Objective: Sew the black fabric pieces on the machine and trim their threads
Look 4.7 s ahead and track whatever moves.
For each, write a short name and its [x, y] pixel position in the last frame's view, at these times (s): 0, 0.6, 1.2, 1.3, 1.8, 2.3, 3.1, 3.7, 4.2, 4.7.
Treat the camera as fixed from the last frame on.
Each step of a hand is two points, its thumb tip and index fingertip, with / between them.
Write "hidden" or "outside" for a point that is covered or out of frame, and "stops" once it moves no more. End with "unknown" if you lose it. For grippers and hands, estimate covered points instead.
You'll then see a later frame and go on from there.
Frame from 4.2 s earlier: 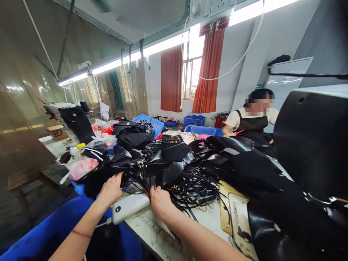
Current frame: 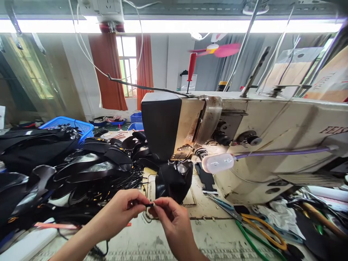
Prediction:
black fabric mask piece: [174, 182] [174, 182] [174, 182] [174, 182] [174, 182] [176, 191] [176, 191] [177, 192] [181, 190] [178, 189]
thin black strap with buckle: [149, 205] [149, 208] [148, 211] [148, 211] [150, 210] [174, 173] [175, 170] [175, 171] [179, 171] [178, 170]
left hand: [144, 209]/[147, 208] [149, 207]/[143, 217] [146, 215]/[148, 214] [146, 215]/[148, 215] [148, 209]/[146, 212] [172, 173]/[172, 175] [176, 169]/[174, 172] [172, 170]/[171, 172] [171, 178]/[180, 177] [169, 176]/[178, 174]
right hand: [154, 206]/[152, 207] [154, 204]/[155, 213] [153, 204]/[155, 214] [153, 205]/[155, 215] [162, 207]/[162, 220] [192, 168]/[192, 168] [189, 182]/[179, 179] [190, 184]/[180, 180] [190, 182]/[180, 178] [188, 181]/[179, 176]

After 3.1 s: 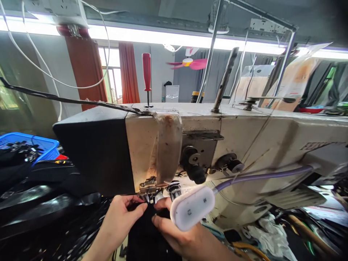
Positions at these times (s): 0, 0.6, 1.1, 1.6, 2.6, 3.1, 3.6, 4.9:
black fabric mask piece: [150, 236] [151, 235] [155, 232] [152, 229] [144, 241] [146, 242] [145, 244] [148, 242]
thin black strap with buckle: hidden hidden hidden hidden hidden hidden outside [120, 232]
left hand: [148, 202]/[148, 205] [143, 204]/[143, 206] [138, 221]/[152, 215] [137, 217]/[151, 210] [72, 244]/[77, 249] [81, 218]/[82, 214] outside [103, 248]/[115, 242]
right hand: [163, 223]/[150, 220] [165, 224]/[153, 219] [165, 221]/[153, 216] [164, 218]/[153, 210] [158, 218]/[150, 215] [158, 218]/[150, 217] [157, 219]/[149, 218] [160, 218]/[152, 216]

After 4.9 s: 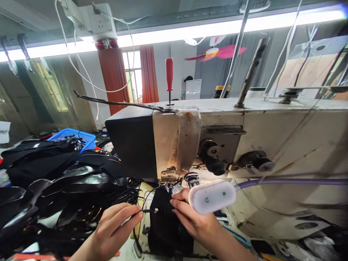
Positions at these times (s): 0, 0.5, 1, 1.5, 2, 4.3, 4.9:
black fabric mask piece: [167, 225] [169, 225] [170, 225] [170, 222] [173, 219] hidden [167, 220]
thin black strap with buckle: [145, 211] [147, 211] [155, 192] [165, 192] [169, 194] hidden hidden
thin black strap with buckle: hidden hidden hidden hidden hidden [112, 222] [122, 195]
left hand: [132, 219]/[141, 217] [132, 221]/[142, 217] [152, 193]/[150, 198] [162, 190]/[162, 193] [159, 199]/[169, 199] [107, 221]/[113, 224] [121, 194]/[121, 194]
right hand: [178, 207]/[171, 204] [179, 208]/[171, 204] [182, 208]/[173, 203] [186, 205]/[178, 206] [186, 207]/[178, 204] unknown

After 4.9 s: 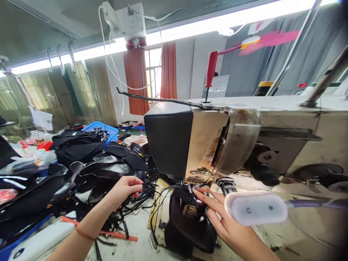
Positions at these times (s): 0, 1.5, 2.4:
thin black strap with buckle: [144, 187] [192, 195] [193, 194]
left hand: [143, 186]/[143, 186] [179, 198]/[190, 199] [183, 198]/[193, 198]
right hand: [208, 206]/[195, 192] [211, 215]/[198, 201] [202, 209]/[198, 200]

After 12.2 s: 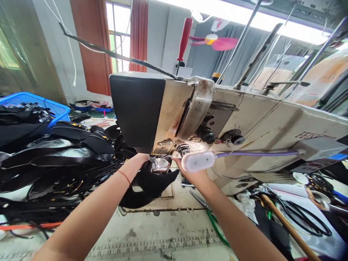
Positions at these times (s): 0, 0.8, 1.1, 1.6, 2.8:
black fabric mask piece: hidden hidden [141, 185] [148, 182] [146, 181]
blue metal thread snips: [177, 159] [188, 184] [190, 191] [196, 203] [196, 203]
right hand: [179, 158]/[182, 162] [190, 172]/[189, 173] [184, 186]/[182, 179] [158, 185]/[158, 190] [155, 179]/[155, 182]

